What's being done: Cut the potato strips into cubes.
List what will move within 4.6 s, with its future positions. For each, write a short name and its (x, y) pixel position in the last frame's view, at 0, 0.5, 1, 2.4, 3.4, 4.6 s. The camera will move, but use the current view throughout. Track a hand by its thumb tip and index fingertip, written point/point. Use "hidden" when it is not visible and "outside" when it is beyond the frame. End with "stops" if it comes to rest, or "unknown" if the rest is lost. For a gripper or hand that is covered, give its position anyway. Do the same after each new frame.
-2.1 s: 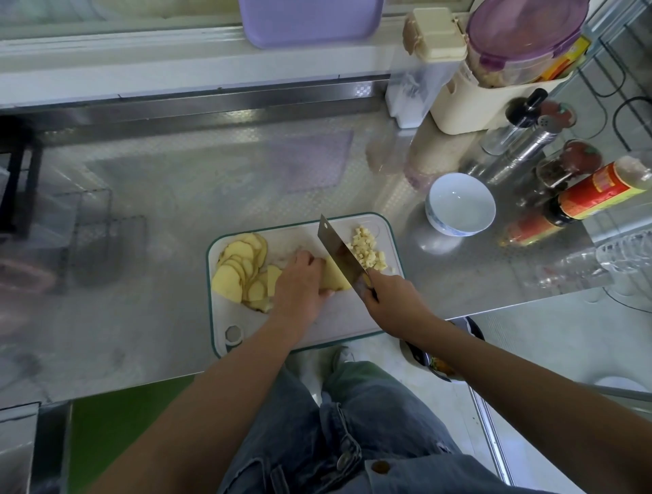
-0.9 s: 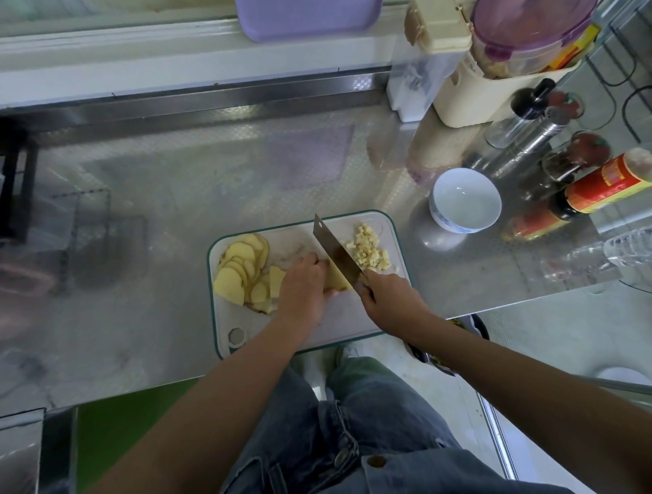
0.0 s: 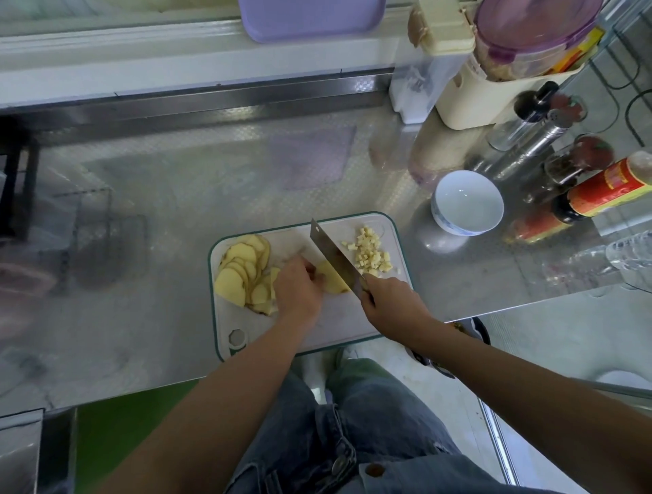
steel cleaver with black handle: (339, 262) (332, 256) (334, 262) (325, 259) (322, 256) (322, 268)
left hand: (318, 269)/(312, 268) (321, 273)/(313, 270) (324, 272)/(316, 272) (323, 274)/(315, 283) stops
right hand: (360, 286)/(366, 296) (351, 284)/(354, 286) (356, 286)/(360, 294) (344, 286)/(351, 291) (342, 283)/(350, 291) (344, 292)/(352, 300)

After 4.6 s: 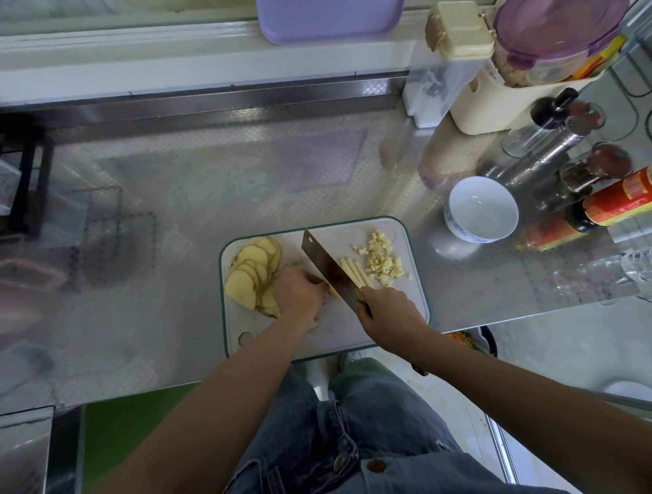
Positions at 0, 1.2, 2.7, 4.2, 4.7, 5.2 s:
steel cleaver with black handle: (333, 272) (396, 243) (353, 260) (342, 254) (335, 259) (338, 259)
bunch of potato strips: (349, 273) (360, 285) (344, 278) (337, 279) (335, 282) (332, 285)
left hand: (324, 281)/(327, 291) (338, 289)/(366, 261) (337, 283)/(339, 271) (334, 284)/(324, 274) (335, 289)/(325, 278) (331, 292)/(322, 275)
right hand: (355, 297)/(363, 305) (408, 276)/(415, 293) (373, 283)/(378, 297) (360, 280)/(369, 293) stops

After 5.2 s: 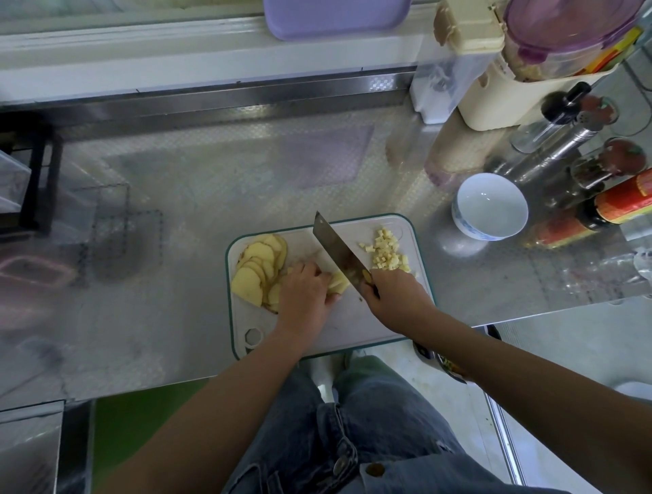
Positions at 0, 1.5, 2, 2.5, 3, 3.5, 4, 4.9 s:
steel cleaver with black handle: (344, 257) (347, 257) (351, 251) (341, 264) (340, 261) (341, 263) (335, 263) (329, 264)
left hand: (338, 289)/(328, 273) (339, 289)/(337, 269) (339, 290)/(332, 272) (338, 285)/(336, 264) (338, 287)/(333, 270) (332, 286)/(325, 279) (332, 284)/(327, 273) (325, 283)/(321, 278)
right hand: (363, 279)/(372, 294) (368, 283)/(374, 297) (368, 277)/(378, 291) (362, 291)/(369, 302) (360, 290)/(369, 300) (357, 284)/(370, 304) (355, 290)/(363, 301) (350, 292)/(355, 300)

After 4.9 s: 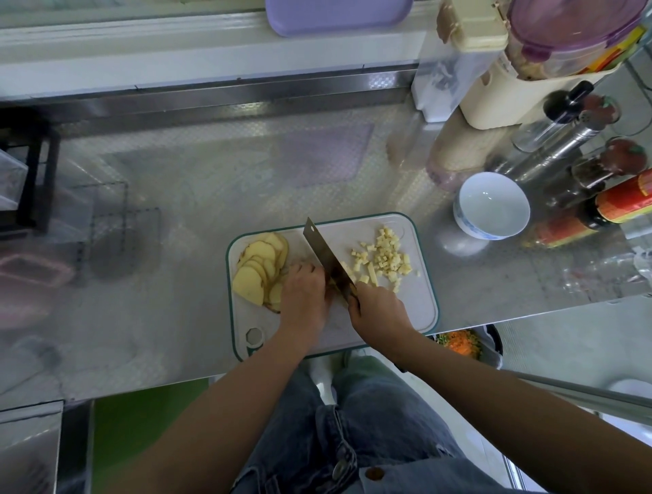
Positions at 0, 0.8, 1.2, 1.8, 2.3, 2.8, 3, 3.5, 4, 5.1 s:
steel cleaver with black handle: (330, 263) (409, 243) (412, 241) (415, 241) (416, 243) (415, 240) (416, 240) (419, 240) (347, 279) (366, 266)
bunch of potato strips: (334, 283) (376, 262) (382, 256) (387, 259) (384, 256) (373, 257) (376, 257) (353, 222) (282, 235) (322, 256)
pile of diced potato: (384, 258) (384, 258) (384, 258) (384, 258) (384, 258) (384, 258) (384, 258) (384, 258) (384, 258) (406, 257)
left hand: (327, 282)/(322, 277) (357, 276)/(359, 265) (373, 281)/(380, 269) (378, 282)/(381, 267) (373, 278)/(376, 267) (360, 236)/(355, 238) (375, 263)/(365, 244) (358, 227)/(349, 236) (292, 235)/(295, 248) (326, 261)/(316, 263)
right hand: (352, 291)/(356, 300) (415, 271)/(419, 284) (417, 268)/(423, 284) (420, 266)/(423, 280) (420, 265)/(428, 282) (419, 266)/(424, 279) (421, 265)/(425, 279) (422, 265)/(426, 280) (366, 304)/(373, 315) (382, 294)/(393, 310)

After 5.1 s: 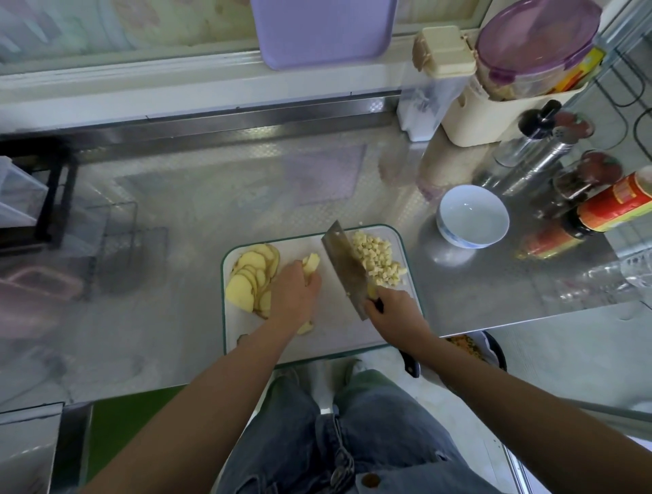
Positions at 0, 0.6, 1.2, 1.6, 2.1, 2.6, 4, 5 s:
steel cleaver with black handle: (350, 273) (375, 264) (368, 268) (367, 268) (364, 256) (363, 262) (350, 257) (343, 255)
bunch of potato strips: (310, 265) (335, 274) (336, 273) (338, 272) hidden hidden (333, 273) (331, 272)
left hand: (313, 269)/(304, 272) (327, 271)/(321, 257) (329, 279)/(327, 258) (328, 277)/(337, 260) (350, 244)/(357, 253) (355, 256)/(355, 251) (327, 280)/(325, 264) (326, 279)/(325, 263)
right hand: (366, 300)/(377, 315) (386, 291)/(392, 303) (382, 295)/(388, 308) (381, 291)/(388, 304) (375, 290)/(380, 281) (377, 287)/(380, 281) (364, 285)/(367, 282) (357, 283)/(360, 282)

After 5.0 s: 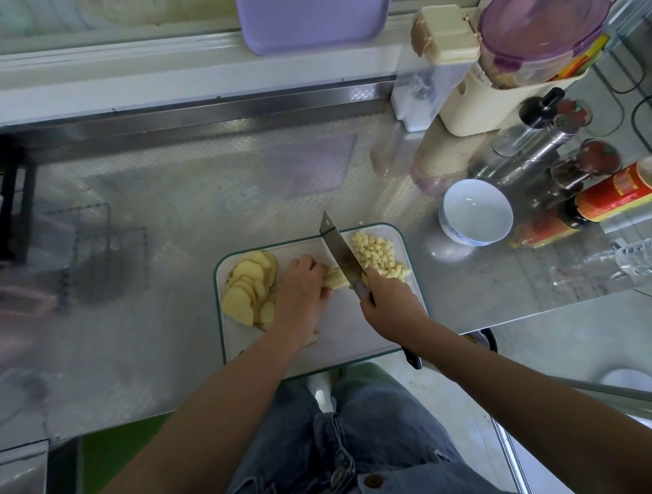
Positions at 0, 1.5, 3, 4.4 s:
steel cleaver with black handle: (346, 260) (343, 253) (334, 262) (329, 265)
right hand: (362, 289)/(366, 288) (358, 286)/(363, 286) (353, 296)/(353, 289) (348, 297)/(351, 296)

